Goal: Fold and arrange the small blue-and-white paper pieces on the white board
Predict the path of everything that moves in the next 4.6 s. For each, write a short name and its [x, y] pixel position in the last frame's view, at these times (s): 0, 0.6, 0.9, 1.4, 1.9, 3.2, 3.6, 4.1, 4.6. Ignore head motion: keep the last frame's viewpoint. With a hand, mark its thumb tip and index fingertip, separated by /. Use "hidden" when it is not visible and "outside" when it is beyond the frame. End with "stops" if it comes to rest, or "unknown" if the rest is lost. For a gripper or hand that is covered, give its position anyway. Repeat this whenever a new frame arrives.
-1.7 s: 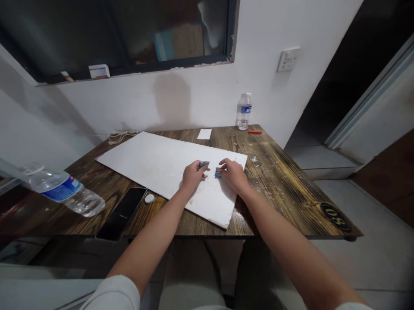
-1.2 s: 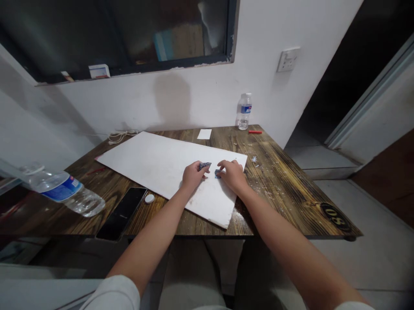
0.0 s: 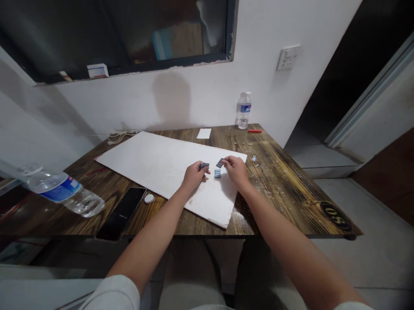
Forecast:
blue-and-white paper piece: [221, 163] [218, 172] [218, 175] [213, 172] [213, 172] [215, 173] [216, 174] stops
right hand: [222, 162]/[220, 164] [215, 176]/[218, 171] [216, 175]/[218, 174] [215, 170]/[214, 170] [213, 167]/[219, 169] [213, 173]/[214, 172] [214, 173]/[214, 169] [212, 167]/[213, 171] [221, 164]/[219, 167]

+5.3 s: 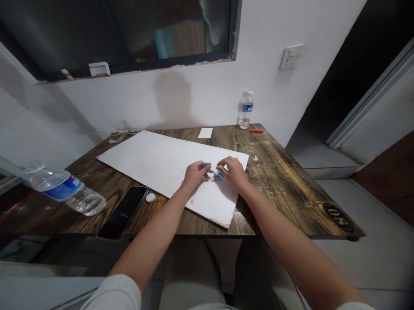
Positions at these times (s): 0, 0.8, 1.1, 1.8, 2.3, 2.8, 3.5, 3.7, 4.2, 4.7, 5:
blue-and-white paper piece: hidden hidden hidden hidden hidden [219, 162] [214, 174] [214, 179] stops
left hand: [213, 166]/[209, 168] [209, 163]/[206, 167] [211, 165]/[206, 169] [215, 168]/[215, 169] [214, 168]/[213, 170] [210, 164]/[208, 166] [210, 163]/[206, 166] [210, 163]/[207, 166] [214, 168]/[211, 171] [208, 161]/[208, 164] [205, 161]/[207, 163]
right hand: [218, 166]/[217, 167] [216, 175]/[214, 175] [218, 171]/[216, 171] [217, 165]/[216, 168] [217, 164]/[217, 167] [222, 162]/[220, 162] [218, 171]/[214, 171] [218, 171]/[213, 169] [216, 166]/[215, 167] [220, 167]/[217, 169] [218, 173]/[217, 174]

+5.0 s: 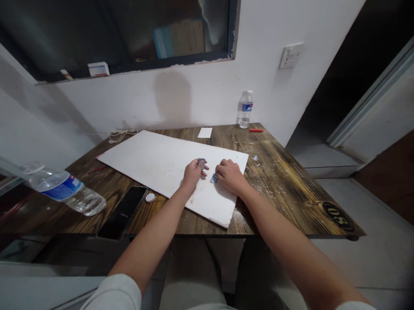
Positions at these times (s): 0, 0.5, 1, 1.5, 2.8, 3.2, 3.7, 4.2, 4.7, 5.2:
stack of blue-and-white paper pieces: [201, 161] [202, 161] [207, 166] [207, 167] [203, 163] [206, 166] [210, 166] [210, 165] [208, 165] [203, 163]
left hand: [205, 161]/[206, 163] [207, 162]/[207, 164] [213, 167]/[211, 170] [214, 169]/[212, 171] [210, 164]/[207, 167] [213, 167]/[209, 170] [215, 169]/[215, 170] [214, 168]/[214, 170] [214, 167]/[211, 170] [209, 164]/[207, 168]
right hand: [218, 172]/[216, 174] [217, 172]/[216, 172] [215, 167]/[214, 166] [215, 167]/[214, 169] [217, 175]/[218, 175] [213, 170]/[214, 167] [216, 164]/[216, 168] [219, 162]/[220, 166] [216, 165]/[218, 166] [219, 162]/[221, 165]

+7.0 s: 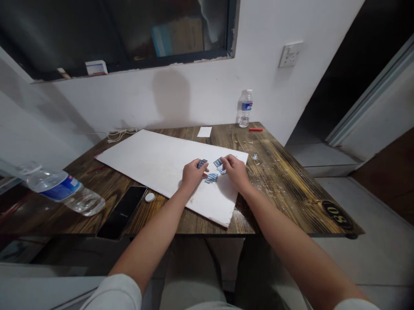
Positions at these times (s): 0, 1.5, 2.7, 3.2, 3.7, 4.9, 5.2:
stack of blue-and-white paper pieces: [202, 163] [210, 165] [205, 163] [202, 162] [204, 164] [206, 164] [208, 166]
left hand: [209, 164]/[206, 168] [214, 167]/[214, 170] [212, 164]/[209, 169] [208, 161]/[205, 167] [211, 164]/[207, 169] [211, 165]/[207, 169] [215, 168]/[210, 172]
right hand: [221, 158]/[223, 166] [216, 163]/[217, 167] [223, 158]/[222, 163] [215, 173]/[216, 176] [214, 165]/[215, 165] [216, 167]/[216, 169] [215, 167]/[216, 165]

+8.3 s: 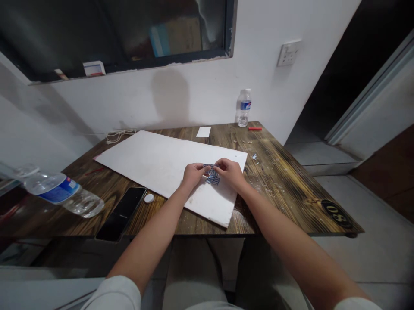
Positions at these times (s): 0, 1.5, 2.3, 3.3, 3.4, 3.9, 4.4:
stack of blue-and-white paper pieces: [207, 166] [208, 167] [200, 162] [200, 162] [200, 162] [200, 162] [207, 164]
left hand: [213, 166]/[210, 170] [213, 171]/[213, 169] [204, 163]/[203, 163] [204, 163]/[202, 163] [204, 163]/[202, 163] [204, 163]/[202, 163] [214, 167]/[211, 166]
right hand: [214, 168]/[215, 168] [213, 166]/[213, 167] [222, 183]/[219, 180] [222, 184]/[220, 182] [222, 183]/[220, 181] [222, 183]/[222, 182] [215, 165]/[219, 166]

